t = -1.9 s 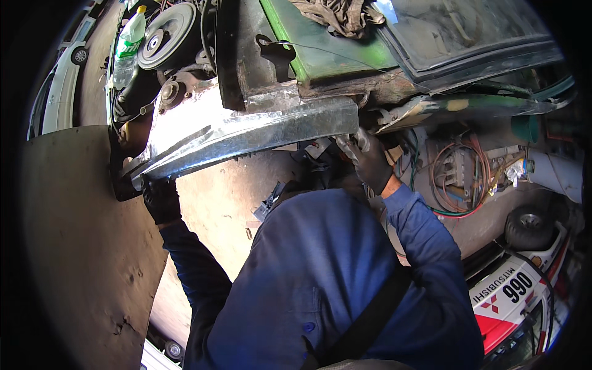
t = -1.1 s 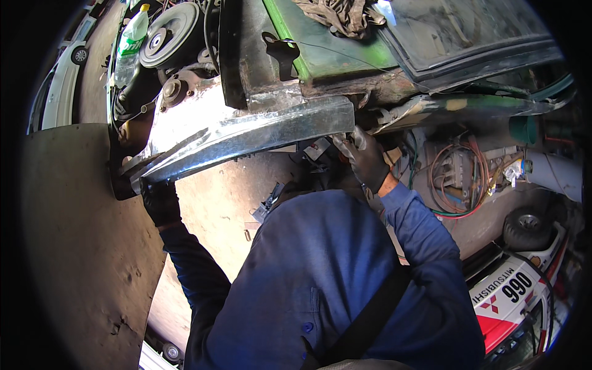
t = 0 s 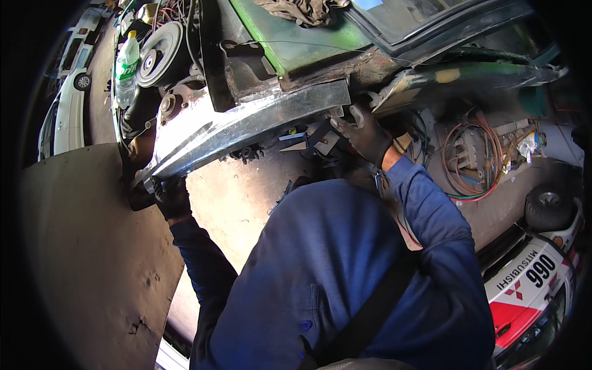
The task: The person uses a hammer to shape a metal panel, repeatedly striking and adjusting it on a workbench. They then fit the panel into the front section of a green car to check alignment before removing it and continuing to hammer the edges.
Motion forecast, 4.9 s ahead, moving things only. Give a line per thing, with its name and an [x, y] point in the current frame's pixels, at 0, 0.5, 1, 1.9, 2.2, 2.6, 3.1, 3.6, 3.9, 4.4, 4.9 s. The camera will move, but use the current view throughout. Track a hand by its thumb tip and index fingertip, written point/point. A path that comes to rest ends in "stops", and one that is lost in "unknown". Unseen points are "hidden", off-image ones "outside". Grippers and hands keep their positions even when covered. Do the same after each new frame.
shiny folded sheet-metal panel: [246, 124] [241, 134] [243, 137] [251, 130] [248, 134] [249, 137] [247, 140] [249, 142] [259, 137] [269, 132] [259, 137]
left hand: [168, 178]/[157, 170] [177, 177]/[165, 166] [184, 179]/[178, 169] [194, 177]/[183, 169] [189, 175]/[187, 162] [186, 176]/[192, 166] [181, 183]/[192, 169] [182, 185]/[191, 173] [179, 187]/[188, 175] [187, 183]/[183, 177] [169, 180]/[176, 170]
right hand: [339, 120]/[336, 112] [343, 130]/[338, 127] [349, 130]/[344, 123] [361, 108]/[357, 103] [374, 112]/[375, 106] [373, 102]/[377, 116] [374, 104]/[381, 118] [369, 105]/[376, 119] [363, 112]/[370, 121] [351, 110]/[364, 124] [339, 129]/[348, 130]

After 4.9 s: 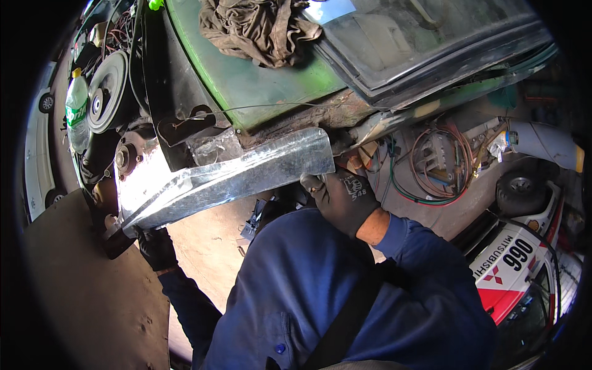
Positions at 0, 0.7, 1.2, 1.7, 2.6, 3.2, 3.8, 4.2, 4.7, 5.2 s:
shiny folded sheet-metal panel: [222, 182] [213, 165] [211, 157] [207, 155] [218, 159] [213, 186] [220, 189] stops
left hand: [139, 228]/[144, 216] [151, 233]/[148, 224] [144, 223]/[140, 208] [154, 213]/[144, 209] [145, 228]/[138, 216] [151, 232]/[152, 216] [154, 233]/[159, 214] [153, 236]/[158, 216] [161, 233]/[165, 215] [161, 232]/[166, 215]
right hand: [308, 181]/[317, 177] [295, 159]/[308, 151] [297, 143]/[313, 148] [303, 159]/[310, 140] [307, 148]/[313, 142] [329, 149]/[331, 143] [355, 158]/[346, 146] [359, 161]/[351, 147] [365, 161]/[356, 149] [363, 163]/[350, 148]

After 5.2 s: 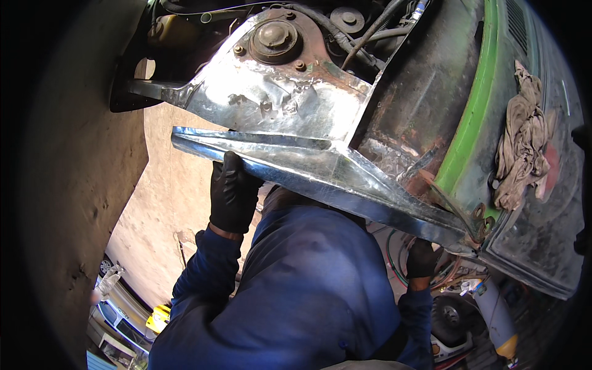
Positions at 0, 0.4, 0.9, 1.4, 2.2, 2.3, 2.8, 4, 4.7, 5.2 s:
shiny folded sheet-metal panel: [324, 173] [320, 174] [321, 173] [320, 174] [319, 180] [319, 180] [322, 172] [329, 167] [326, 165] [332, 154]
right hand: [419, 241]/[423, 227] [419, 240]/[424, 226] [418, 239]/[423, 226] [416, 241]/[419, 231] [416, 241]/[420, 231] [416, 241]/[420, 231] [421, 241]/[426, 224] [428, 239]/[428, 223] [425, 236]/[428, 220] [425, 226]/[429, 211]

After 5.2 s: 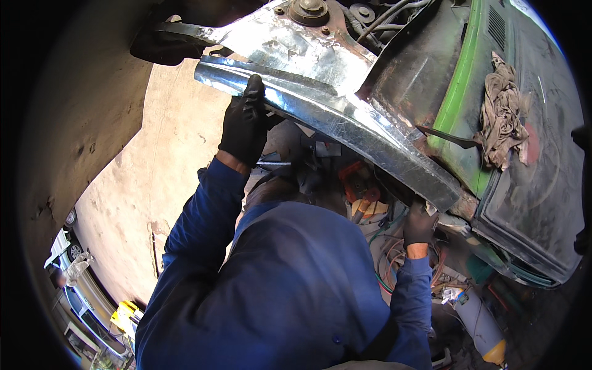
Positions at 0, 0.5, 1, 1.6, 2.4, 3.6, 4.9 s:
shiny folded sheet-metal panel: [335, 118] [348, 116] [328, 140] [222, 187] [224, 158] [237, 169] [236, 156]
left hand: [261, 90]/[266, 79] [352, 122]/[333, 105] [312, 141]/[317, 133] [231, 200]/[231, 190] [223, 168]/[226, 162] [216, 163]/[218, 154] [229, 162]/[234, 152]
right hand: [416, 208]/[419, 193] [416, 188]/[415, 187] [398, 200]/[405, 193] [301, 230]/[306, 217] [268, 247]/[267, 242] [308, 144]/[311, 138] [285, 177]/[283, 164]

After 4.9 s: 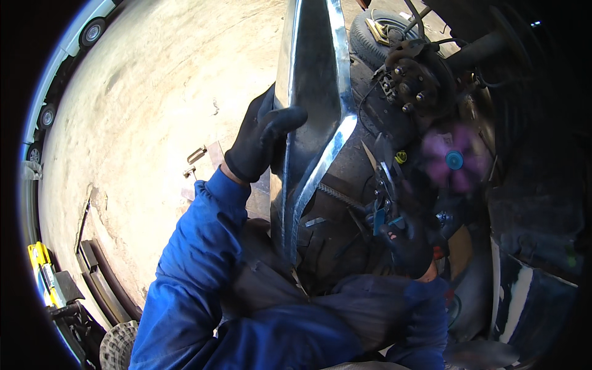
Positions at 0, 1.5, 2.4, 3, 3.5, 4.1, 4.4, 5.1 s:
shiny folded sheet-metal panel: [313, 111] [367, 111] [350, 122] [342, 128] [344, 133] [343, 132] [343, 133] [345, 137]
tin snips with teal handles: [386, 190] [385, 194] [378, 191] [379, 193] [376, 192] stops
left hand: [290, 109]/[304, 104] [360, 127]/[363, 80] [352, 120]/[353, 94] [348, 118]/[347, 104] [348, 124]/[348, 109] [349, 124]/[348, 107] [349, 123]/[348, 107] [352, 131]/[356, 106]

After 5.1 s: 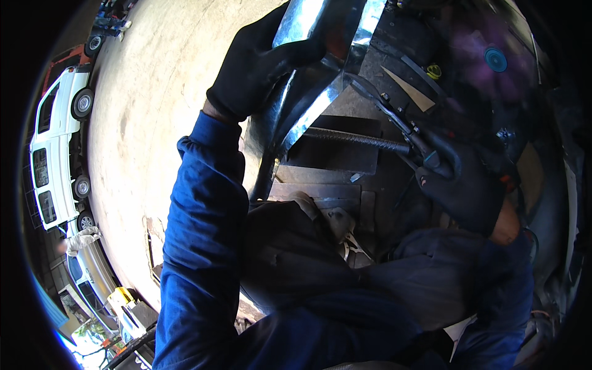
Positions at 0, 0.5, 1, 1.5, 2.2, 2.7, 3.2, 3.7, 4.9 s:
shiny folded sheet-metal panel: [319, 65] [313, 70] [309, 72] [310, 69] [313, 69] [312, 68] [308, 66] [276, 36] [301, 17]
tin snips with teal handles: [400, 123] [396, 124] [394, 123] [393, 123] [392, 119] [395, 119] [395, 118] [425, 100] [402, 113]
left hand: [318, 52]/[317, 20] [314, 51]/[315, 23] [316, 53]/[322, 30] [311, 51]/[317, 30] [314, 51]/[317, 24] [315, 49]/[320, 28] [314, 50]/[318, 22] [262, 13]/outside [298, 1]/outside
right hand: [422, 181]/[423, 136] [419, 182]/[417, 135] [414, 183]/[420, 137] [411, 179]/[416, 139] [412, 170]/[414, 130] [414, 176]/[425, 136] [413, 168]/[416, 123] [430, 160]/[434, 114] [387, 156]/[395, 105]

